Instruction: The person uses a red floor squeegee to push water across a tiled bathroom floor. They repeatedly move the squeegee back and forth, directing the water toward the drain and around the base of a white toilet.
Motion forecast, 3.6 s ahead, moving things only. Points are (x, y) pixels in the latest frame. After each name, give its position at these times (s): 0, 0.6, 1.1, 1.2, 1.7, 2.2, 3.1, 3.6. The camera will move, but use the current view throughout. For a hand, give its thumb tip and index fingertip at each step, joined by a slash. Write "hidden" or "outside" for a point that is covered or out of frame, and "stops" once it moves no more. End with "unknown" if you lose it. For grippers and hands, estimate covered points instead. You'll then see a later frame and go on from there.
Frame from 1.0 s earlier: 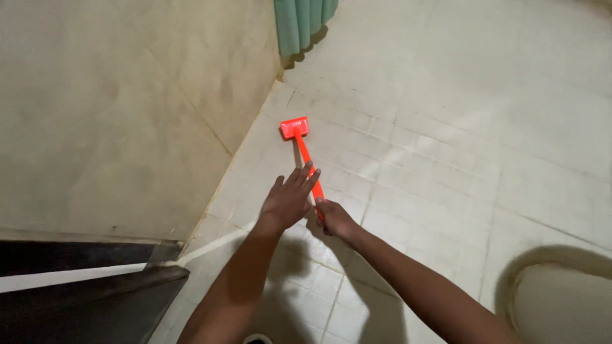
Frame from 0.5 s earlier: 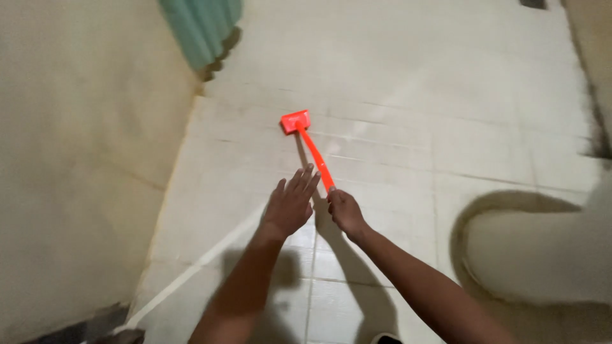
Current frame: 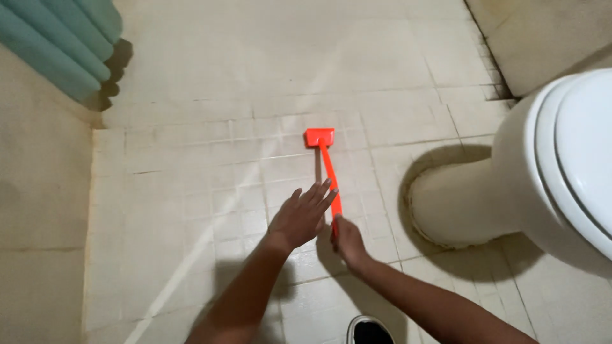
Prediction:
red floor squeegee: (328, 167) (311, 177) (308, 166) (311, 167) (368, 177) (328, 157) (320, 164) (231, 177)
left hand: (319, 216)/(331, 187) (292, 220)/(307, 191) (306, 218)/(312, 189) (317, 218)/(320, 184) (372, 214)/(381, 190) (305, 211)/(312, 181) (326, 210)/(338, 190) (252, 216)/(254, 194)
right hand: (339, 216)/(334, 233) (316, 226)/(311, 243) (322, 205)/(319, 225) (331, 204)/(329, 222) (385, 220)/(376, 236) (316, 178)/(305, 195) (343, 205)/(339, 224) (267, 209)/(271, 232)

